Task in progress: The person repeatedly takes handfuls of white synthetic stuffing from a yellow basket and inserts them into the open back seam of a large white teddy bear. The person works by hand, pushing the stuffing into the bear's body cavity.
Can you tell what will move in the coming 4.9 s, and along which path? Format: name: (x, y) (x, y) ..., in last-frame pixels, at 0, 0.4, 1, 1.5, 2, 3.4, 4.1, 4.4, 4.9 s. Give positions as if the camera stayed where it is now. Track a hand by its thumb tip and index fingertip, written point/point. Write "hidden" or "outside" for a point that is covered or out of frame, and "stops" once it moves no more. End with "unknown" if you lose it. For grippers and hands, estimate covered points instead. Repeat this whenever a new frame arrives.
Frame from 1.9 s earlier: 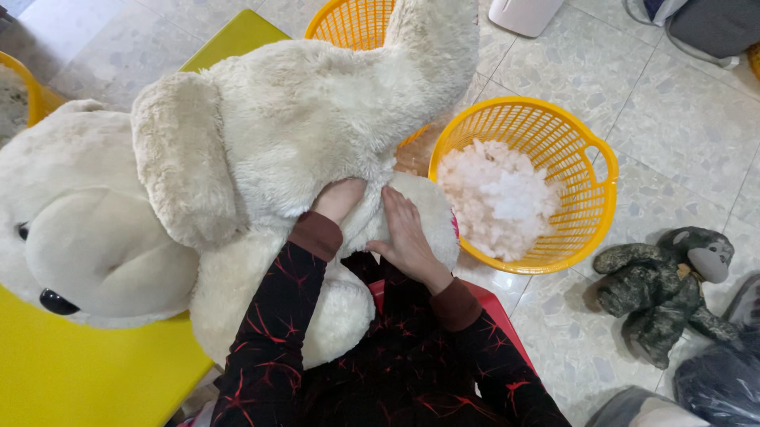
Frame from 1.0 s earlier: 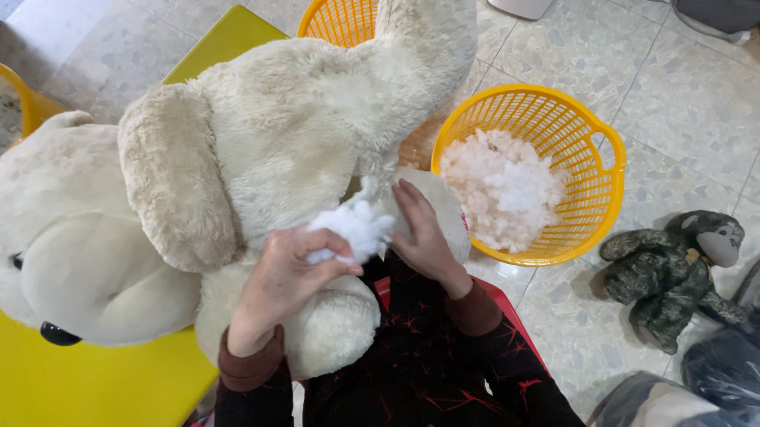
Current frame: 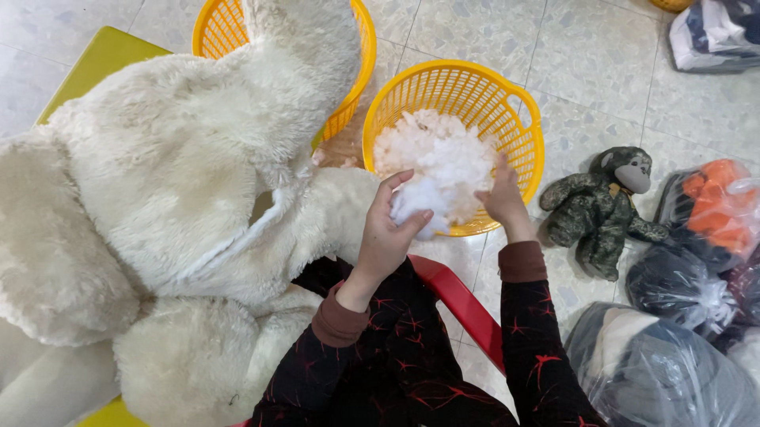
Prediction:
large white teddy bear: (142, 213) (142, 213) (142, 213) (142, 213) (142, 213) (174, 209) (162, 210) (160, 212) (154, 203)
handful of white stuffing: (422, 204) (460, 209) (473, 194) (554, 208) (578, 203) hidden hidden hidden hidden
left hand: (428, 213)/(413, 175) (461, 207)/(458, 191) (466, 195)/(456, 185) (539, 188)/(540, 182) (467, 208)/(459, 170) (296, 197)/(296, 201) (283, 200)/(280, 179) (275, 217)/(277, 216) (353, 229)/(327, 208)
right hand: (479, 176)/(508, 140) (475, 196)/(481, 180) (509, 190)/(518, 163) (555, 227)/(553, 226) (563, 202)/(574, 194) (319, 234)/(319, 196) (319, 232)/(318, 195) (318, 228)/(319, 193) (397, 221)/(388, 177)

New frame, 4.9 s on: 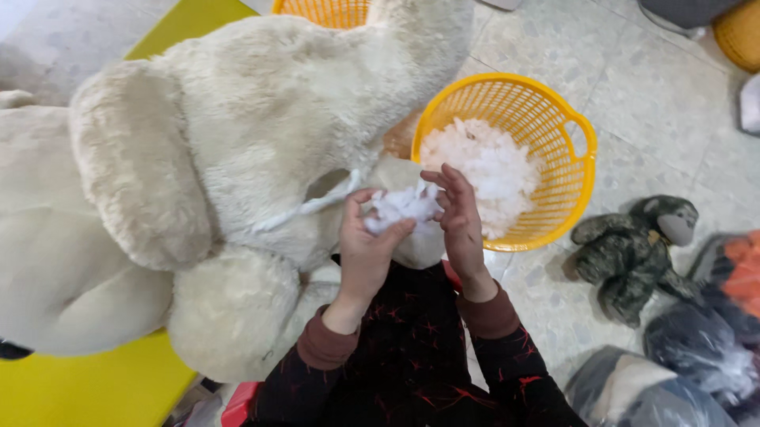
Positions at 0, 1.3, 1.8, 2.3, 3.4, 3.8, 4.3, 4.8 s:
large white teddy bear: (226, 160) (226, 160) (226, 160) (222, 169) (224, 169) (235, 173) stops
handful of white stuffing: (401, 209) (541, 220) (586, 185) hidden hidden hidden hidden hidden
handful of white stuffing: hidden hidden hidden hidden hidden (325, 219) (406, 213) (518, 203)
left hand: (410, 220)/(388, 197) (495, 242)/(502, 224) (522, 184)/(530, 174) (374, 209)/(373, 188) (335, 177)/(328, 153) (314, 239)/(319, 222) (387, 233)/(389, 223) (519, 198)/(523, 167)
right hand: (454, 220)/(447, 178) (585, 208)/(590, 204) (606, 184)/(611, 177) (514, 211)/(552, 176) (368, 232)/(377, 194) (369, 233)/(375, 197) (460, 245)/(438, 196) (520, 220)/(524, 200)

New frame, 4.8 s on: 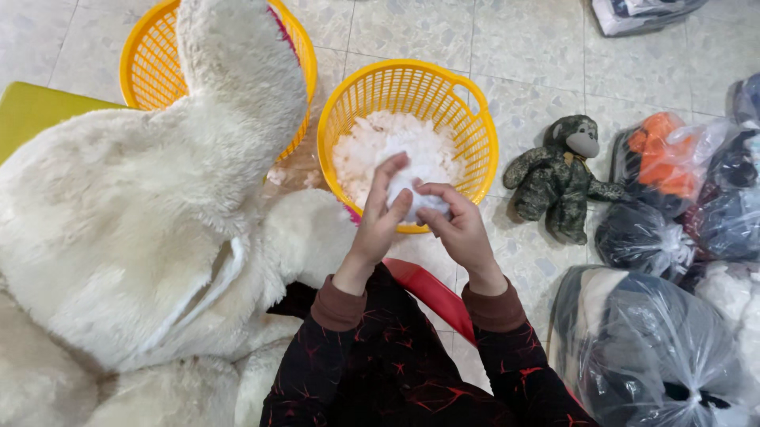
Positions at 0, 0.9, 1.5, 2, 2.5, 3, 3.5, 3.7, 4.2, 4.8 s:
handful of white stuffing: (413, 196) (390, 190) (406, 196) (408, 191) (399, 199) (467, 192) hidden hidden hidden hidden
left hand: (409, 193)/(403, 162) (403, 196)/(398, 174) (410, 198)/(413, 186) (404, 194)/(403, 177) (398, 193)/(398, 187) (393, 193)/(393, 184) (345, 220)/(336, 199) (226, 253)/(224, 241) (252, 224)/(248, 212) (216, 252)/(208, 225)
right hand: (422, 210)/(421, 189) (452, 159)/(485, 130) (478, 174)/(475, 172) (427, 197)/(423, 181) (485, 154)/(485, 152) (476, 196)/(480, 190) (417, 201)/(432, 164) (358, 217)/(360, 185) (310, 240)/(312, 209) (312, 241)/(316, 211)

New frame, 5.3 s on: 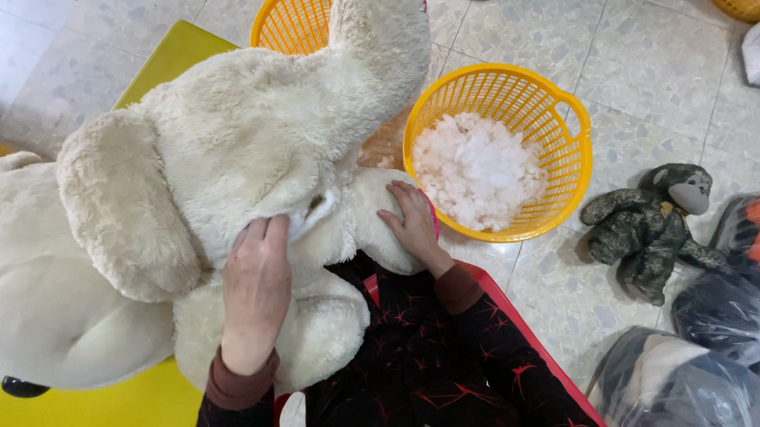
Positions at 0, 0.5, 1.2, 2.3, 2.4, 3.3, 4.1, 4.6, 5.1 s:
large white teddy bear: (214, 192) (212, 170) stops
handful of white stuffing: (292, 225) (384, 213) (509, 210) (484, 206) (497, 210) (508, 209) (497, 203) (462, 203) (498, 206)
left hand: (271, 243)/(284, 224) (345, 235)/(351, 220) (506, 212)/(506, 216) (489, 213)/(485, 208) (487, 216)/(482, 212) (510, 210)/(495, 171) (488, 201)/(495, 180) (462, 191)/(468, 186) (482, 188)/(499, 173)
right hand: (381, 214)/(390, 186) (457, 212)/(421, 181) (542, 208)/(539, 209) (504, 205)/(505, 198) (531, 194)/(534, 197) (536, 207)/(536, 202) (527, 200)/(534, 173) (601, 164)/(619, 155) (496, 213)/(496, 209)

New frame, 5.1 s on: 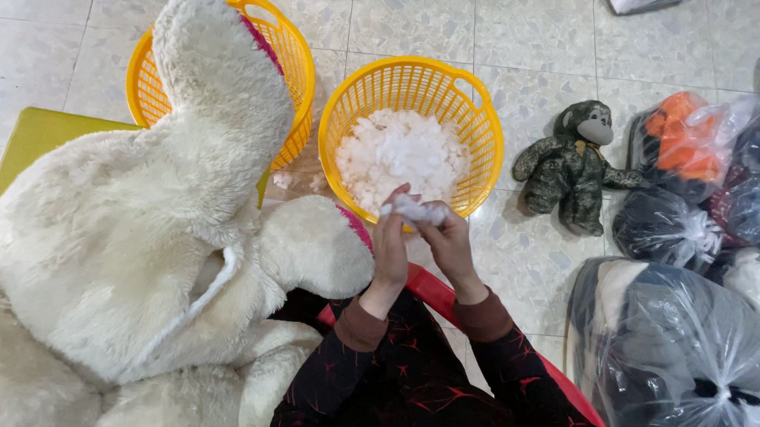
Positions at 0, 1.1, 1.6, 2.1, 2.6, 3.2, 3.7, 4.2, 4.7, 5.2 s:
large white teddy bear: (95, 275) (95, 275) (95, 275) (95, 275) (86, 307) (96, 293) (82, 301) (100, 309) (81, 308) (98, 294)
handful of white stuffing: (414, 211) (488, 210) (474, 206) (494, 116) hidden hidden hidden hidden hidden hidden
handful of white stuffing: hidden hidden hidden hidden hidden hidden hidden (184, 292) (211, 282) hidden
left hand: (389, 202)/(403, 180) (414, 166)/(416, 155) (462, 206)/(463, 200) (415, 171)/(391, 122) (222, 270)/(220, 263) (233, 259)/(219, 241) (234, 258)/(226, 244) (154, 312)/(141, 283) (201, 297)/(195, 284) (225, 235)/(231, 234)
right hand: (417, 217)/(416, 212) (477, 207)/(481, 197) (467, 211)/(467, 205) (481, 158)/(509, 127) (317, 244)/(312, 212) (296, 254)/(291, 228) (268, 272)/(262, 222) (241, 278)/(221, 254) (237, 278)/(213, 263) (224, 252)/(215, 236)

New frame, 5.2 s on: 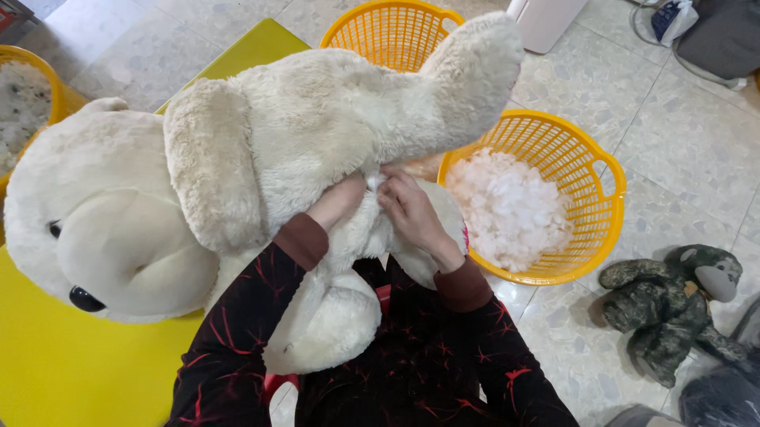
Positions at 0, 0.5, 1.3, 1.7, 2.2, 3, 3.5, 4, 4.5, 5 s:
handful of white stuffing: hidden hidden (341, 216) (401, 215) (548, 238) (517, 234) (497, 225) (515, 233) (523, 251) (639, 191)
left hand: (362, 189)/(364, 191) (364, 192)/(362, 192) (310, 222)/(323, 207) (370, 215)/(371, 201) (554, 250)/(555, 219) (521, 217)/(525, 218) (501, 231)/(503, 217) (517, 234)/(519, 213) (526, 258)/(524, 239) (559, 203)/(586, 155)
right hand: (379, 202)/(380, 186) (384, 192)/(378, 182) (377, 191)/(375, 181) (439, 204)/(436, 177) (550, 256)/(564, 237) (562, 239)/(564, 223) (624, 218)/(665, 206) (608, 240)/(608, 234) (531, 256)/(528, 251) (609, 224)/(659, 202)

